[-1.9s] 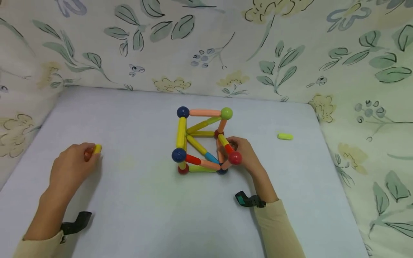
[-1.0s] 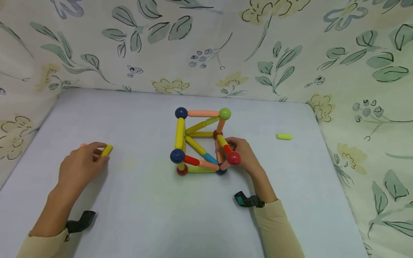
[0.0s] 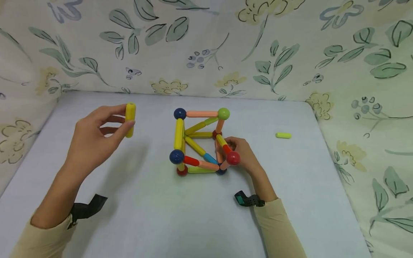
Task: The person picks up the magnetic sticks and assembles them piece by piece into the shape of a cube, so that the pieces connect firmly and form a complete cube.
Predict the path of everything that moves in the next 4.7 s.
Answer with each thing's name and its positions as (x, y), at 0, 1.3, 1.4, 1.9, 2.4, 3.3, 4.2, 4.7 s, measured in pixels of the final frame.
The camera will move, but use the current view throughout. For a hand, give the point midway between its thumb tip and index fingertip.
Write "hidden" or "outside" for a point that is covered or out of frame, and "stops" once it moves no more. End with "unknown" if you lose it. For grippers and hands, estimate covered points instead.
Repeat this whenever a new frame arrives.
long yellow magnetic stick: (130, 120) (224, 130) (226, 131) (228, 133) (232, 131) (230, 137) (228, 140) (227, 135)
left hand: (131, 117) (228, 133) (229, 136) (229, 136) (232, 137) (230, 142) (230, 148) (212, 128)

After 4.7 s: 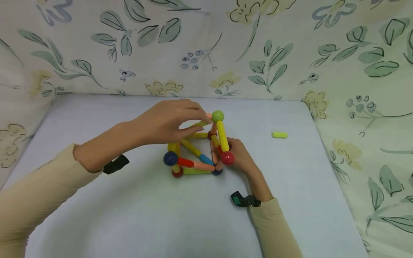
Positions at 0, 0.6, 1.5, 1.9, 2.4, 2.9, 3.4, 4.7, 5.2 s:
long peach magnetic stick: hidden (76, 176) (80, 161) (82, 162) (93, 161) (105, 156) (124, 141) (199, 153) (201, 156)
left hand: (205, 129) (121, 123) (78, 157) (79, 161) (92, 159) (105, 154) (124, 142) (199, 159) (202, 163)

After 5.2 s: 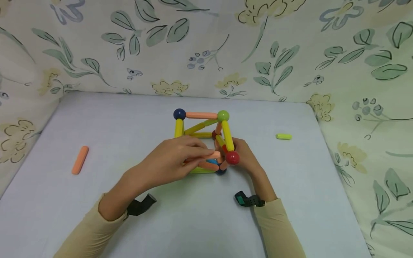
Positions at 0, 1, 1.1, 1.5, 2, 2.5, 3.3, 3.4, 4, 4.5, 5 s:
left hand: (208, 161) (209, 161) (209, 161) (209, 162) (203, 161) (201, 161) (165, 144) (162, 147) (178, 169) (169, 164) (90, 139)
right hand: (218, 154) (219, 150) (219, 150) (220, 151) (223, 168) (221, 167) (220, 170) (220, 171) (224, 161) (217, 156) (219, 154)

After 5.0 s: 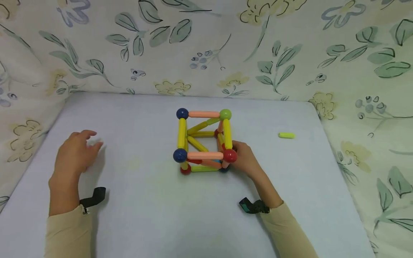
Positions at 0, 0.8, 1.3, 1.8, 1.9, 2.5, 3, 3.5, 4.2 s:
long peach magnetic stick: (85, 158) (86, 157) (107, 143) (125, 133) (134, 129) (196, 120) (197, 126) (201, 130) (202, 131)
left hand: (95, 138) (84, 152) (109, 137) (127, 130) (137, 127) (197, 126) (200, 132) (202, 136) (203, 137)

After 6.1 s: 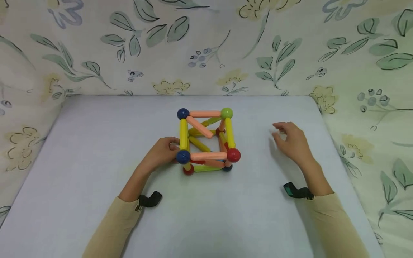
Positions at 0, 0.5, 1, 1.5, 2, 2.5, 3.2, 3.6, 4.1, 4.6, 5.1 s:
short lime-green magnetic stick: (285, 132) (282, 133) (249, 129) (223, 138) (217, 142) (220, 130) (230, 132) (233, 135) (225, 139) (217, 141) (216, 142)
right hand: (274, 130) (283, 134) (249, 131) (221, 141) (217, 145) (218, 131) (231, 137) (233, 138) (222, 142) (218, 146) (220, 147)

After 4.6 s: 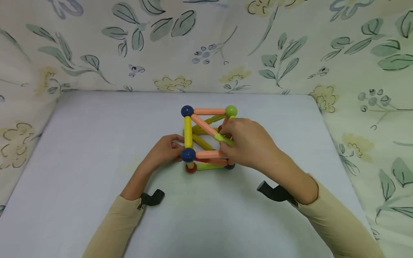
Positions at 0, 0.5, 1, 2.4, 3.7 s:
right hand: (225, 145) (226, 145) (225, 145) (220, 139) (255, 121)

